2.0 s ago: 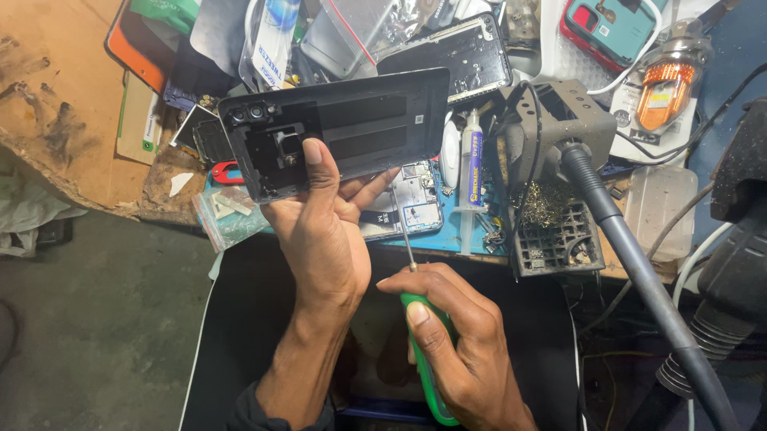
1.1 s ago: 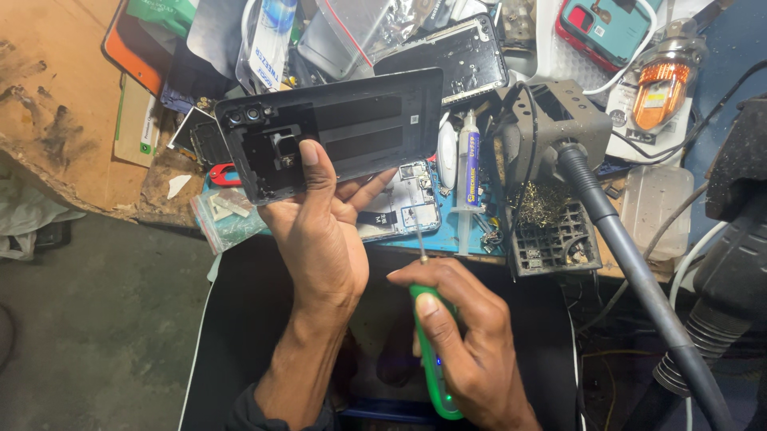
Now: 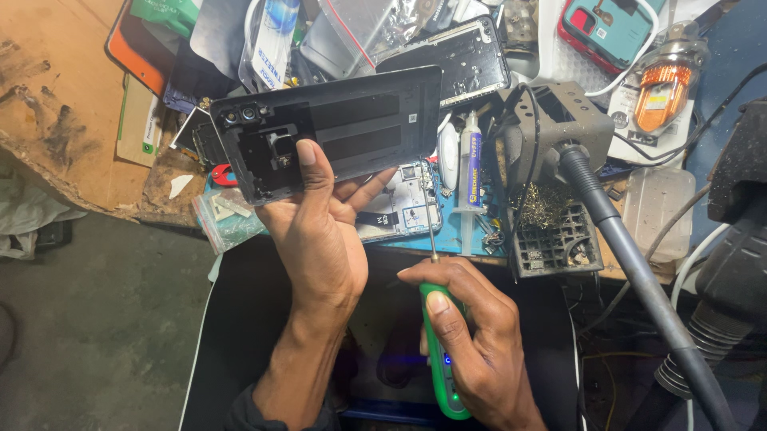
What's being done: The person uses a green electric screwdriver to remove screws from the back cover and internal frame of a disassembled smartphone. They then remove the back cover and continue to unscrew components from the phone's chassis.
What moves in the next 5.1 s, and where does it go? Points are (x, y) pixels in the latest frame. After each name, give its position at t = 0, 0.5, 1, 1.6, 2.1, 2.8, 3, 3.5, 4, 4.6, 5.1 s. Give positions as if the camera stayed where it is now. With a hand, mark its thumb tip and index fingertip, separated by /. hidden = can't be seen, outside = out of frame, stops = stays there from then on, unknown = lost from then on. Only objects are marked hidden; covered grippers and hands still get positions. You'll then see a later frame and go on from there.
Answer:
left hand: (307, 146)/(314, 127) (309, 147)/(307, 125) (310, 146)/(306, 123) (305, 146)/(299, 123) (307, 145)/(303, 123) (306, 144)/(312, 121) (303, 143)/(304, 121) stops

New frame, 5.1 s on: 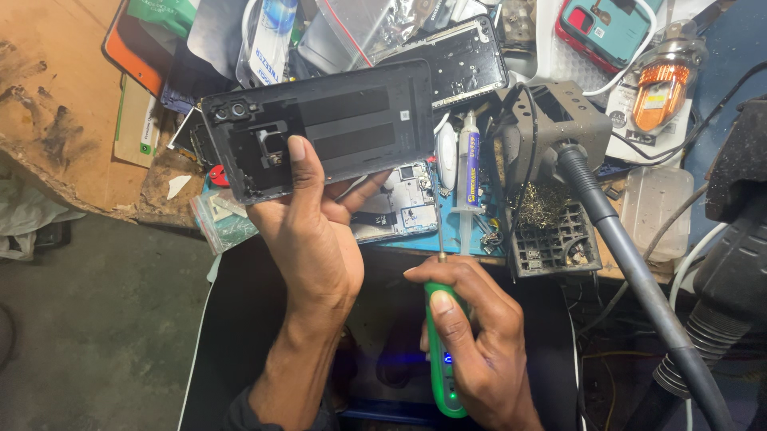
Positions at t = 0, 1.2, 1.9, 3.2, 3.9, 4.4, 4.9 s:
black phone back cover: (320, 129) (305, 127) (399, 158) (360, 159) (288, 134) (402, 217) (419, 211)
green electric screwdriver: (442, 324) (438, 331) (414, 334) (420, 352) (445, 326) (439, 338) (445, 335)
left hand: (299, 144)/(298, 119) (277, 140)/(283, 126) (382, 173)/(392, 172) (276, 154)/(296, 166) (200, 159)/(212, 165) (354, 210)/(374, 216) (299, 174)/(304, 177)
right hand: (436, 295)/(410, 278) (445, 312)/(414, 284) (413, 318)/(376, 300) (424, 341)/(383, 332) (444, 305)/(411, 291) (437, 294)/(415, 307) (452, 291)/(420, 307)

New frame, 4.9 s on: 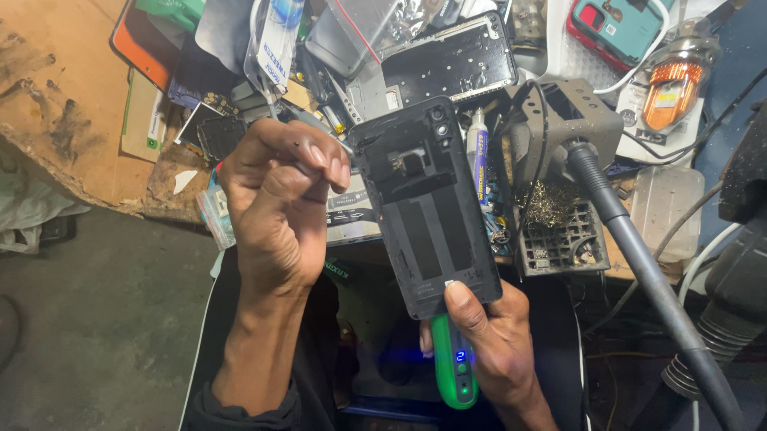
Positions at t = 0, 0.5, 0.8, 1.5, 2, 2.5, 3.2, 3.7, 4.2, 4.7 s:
black phone back cover: (424, 208) (433, 207) (436, 205) (423, 213) (376, 102) (363, 92) (394, 115) (386, 120) stops
green electric screwdriver: (449, 333) (451, 333) (453, 333) (451, 339) (448, 322) (427, 323) (423, 331) stops
left hand: (306, 170)/(310, 173) (297, 180)/(330, 222) (352, 237)/(362, 253) (350, 160)/(360, 126) (308, 131)/(288, 109) (320, 134)/(304, 103) (323, 137)/(343, 102) (315, 137)/(339, 114) stops
right hand: (457, 289)/(424, 305) (462, 289)/(427, 302) (465, 288)/(427, 303) (457, 295)/(424, 308) (458, 292)/(418, 283) (432, 308)/(394, 277) (418, 309)/(385, 289) (412, 316)/(380, 295) (416, 313)/(388, 291) (412, 316)/(385, 296)

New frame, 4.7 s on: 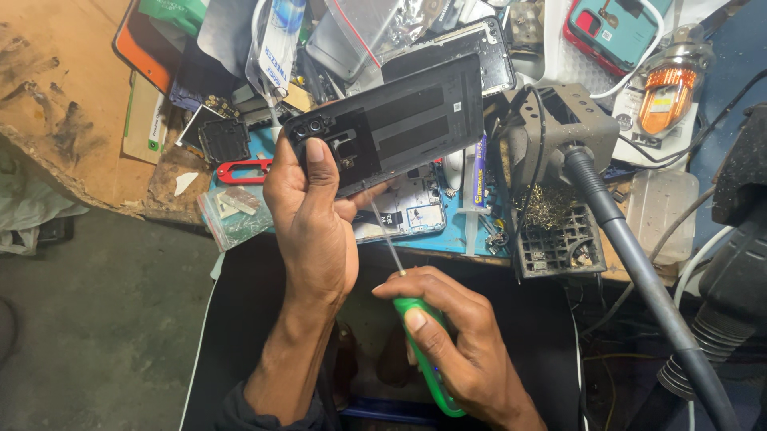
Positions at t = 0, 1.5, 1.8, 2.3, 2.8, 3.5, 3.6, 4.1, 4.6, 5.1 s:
left hand: (314, 136)/(336, 113) (313, 138)/(332, 113) (313, 140)/(331, 112) (310, 137)/(317, 100) (311, 139)/(322, 105) (311, 143)/(320, 111) stops

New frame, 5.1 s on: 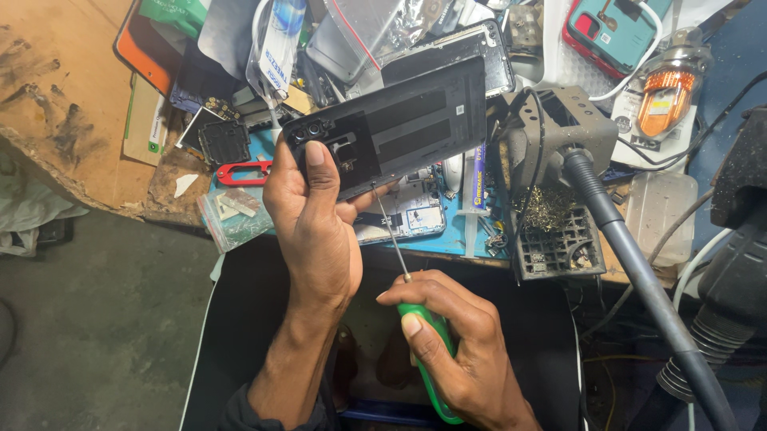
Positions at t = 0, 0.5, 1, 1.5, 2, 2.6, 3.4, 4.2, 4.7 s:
black phone back cover: (386, 128) (384, 128) (387, 130) (390, 131) (400, 162) (420, 178) (424, 159) (400, 159) (363, 151)
green electric screwdriver: (421, 340) (421, 341) (421, 341) (422, 343) (426, 342) (422, 342) (424, 343) (456, 344) (464, 328)
left hand: (315, 143)/(327, 114) (311, 141)/(325, 111) (314, 139)/(336, 111) (315, 142)/(307, 95) (359, 187)/(375, 185) (387, 198)/(396, 198) (380, 183)/(387, 182) (308, 181)/(343, 186) (293, 174)/(300, 198)
right hand: (405, 317)/(385, 301) (405, 320)/(385, 301) (405, 318)/(385, 303) (406, 322)/(385, 305) (416, 330)/(391, 304) (412, 328)/(387, 305) (414, 324)/(388, 306) (461, 330)/(428, 305) (467, 310)/(440, 287)

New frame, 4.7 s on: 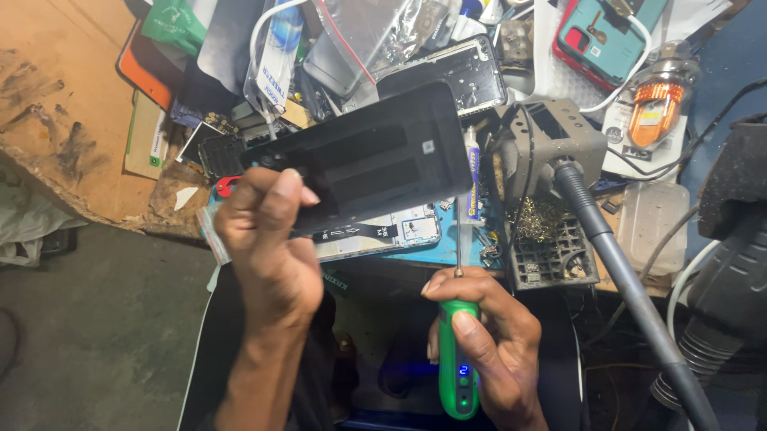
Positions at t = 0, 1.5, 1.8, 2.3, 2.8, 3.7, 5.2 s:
black phone back cover: (357, 162) (391, 138) (371, 86) (354, 105) (353, 113) (356, 111) (361, 114)
green electric screwdriver: (459, 336) (455, 334) (445, 309) (437, 324) (436, 345) (441, 350) (440, 351)
left hand: (288, 186)/(296, 209) (359, 195)/(338, 149) (357, 148)/(347, 105) (289, 125)/(398, 114) (295, 127)/(396, 120) (301, 127)/(397, 119) (304, 125)/(403, 114)
right hand: (462, 318)/(435, 295) (463, 312)/(424, 285) (452, 289)/(417, 241) (444, 308)/(415, 267) (434, 332)/(403, 289) (442, 327)/(410, 310) (442, 330)/(409, 309)

